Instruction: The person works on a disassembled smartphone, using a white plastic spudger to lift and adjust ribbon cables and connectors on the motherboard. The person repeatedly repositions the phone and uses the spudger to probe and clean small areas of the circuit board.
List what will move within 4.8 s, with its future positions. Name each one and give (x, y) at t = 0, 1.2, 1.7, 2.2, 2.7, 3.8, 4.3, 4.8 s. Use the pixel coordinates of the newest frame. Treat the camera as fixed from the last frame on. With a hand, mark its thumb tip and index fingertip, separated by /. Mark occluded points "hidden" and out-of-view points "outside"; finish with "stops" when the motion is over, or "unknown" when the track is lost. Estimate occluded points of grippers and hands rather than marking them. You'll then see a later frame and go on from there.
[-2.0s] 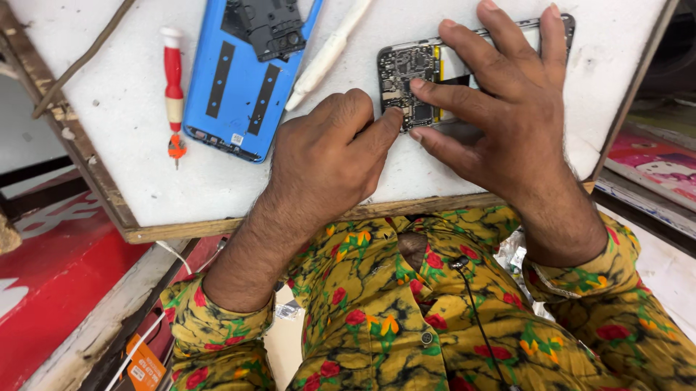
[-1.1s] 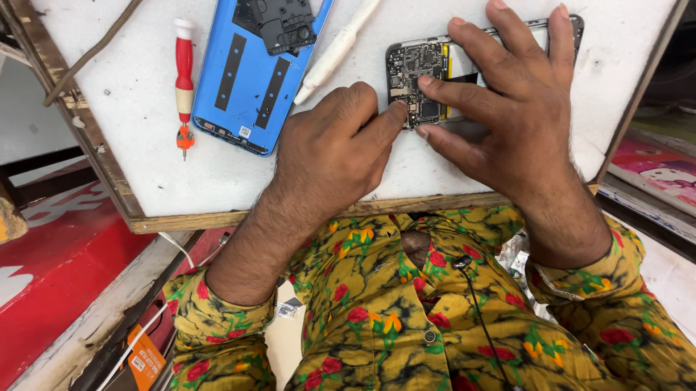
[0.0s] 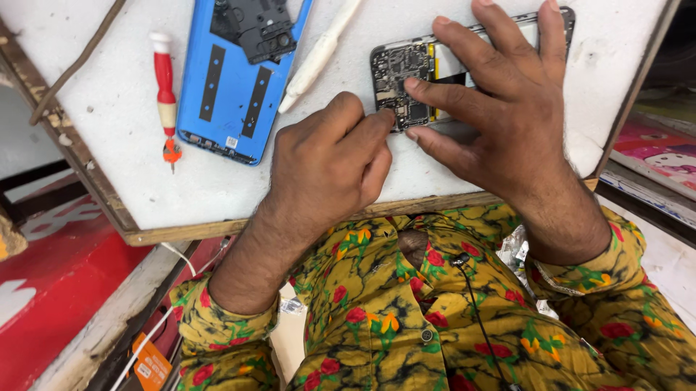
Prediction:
opened smartphone with exposed circuit board: (471, 68) (475, 69) (474, 76) (565, 70) (422, 79) (426, 88) stops
thin metal tweezers: hidden (351, 115) (229, 159) (243, 159) hidden hidden hidden hidden
left hand: (386, 140)/(392, 114) (346, 121)/(352, 101) (239, 152)/(224, 143) (251, 157)/(237, 146) (347, 156)/(350, 139) (440, 66)/(448, 40) (439, 69)/(448, 40) (441, 73)/(451, 42)
right hand: (420, 135)/(420, 94) (422, 129)/(419, 110) (423, 128)/(440, 49) (521, 40)/(554, 5) (485, 58)/(475, 14) (474, 86)/(462, 36) stops

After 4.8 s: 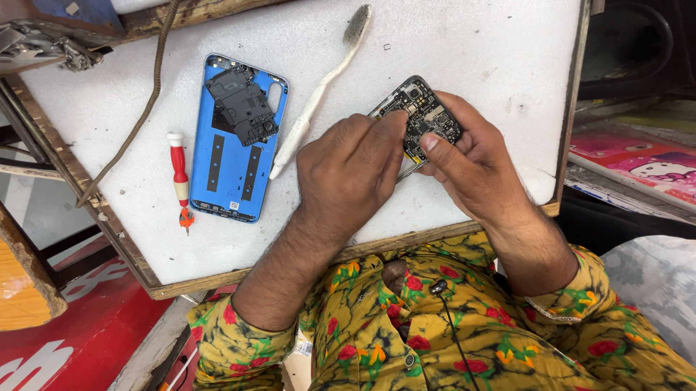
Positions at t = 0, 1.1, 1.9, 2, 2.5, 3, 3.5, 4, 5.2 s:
opened smartphone with exposed circuit board: (390, 144) (389, 145) (382, 152) (377, 156) (350, 181) stops
left hand: (398, 132)/(399, 111) (390, 131)/(392, 112) (344, 136)/(340, 125) (343, 136)/(337, 126) (343, 183)/(340, 167) (368, 167)/(368, 149) (368, 170)/(372, 154) (368, 172)/(374, 152) (365, 172)/(366, 155)
right hand: (431, 141)/(420, 98) (428, 136)/(416, 95) (434, 131)/(413, 106) (426, 133)/(407, 105) (411, 155)/(402, 112) (398, 155)/(388, 125) stops

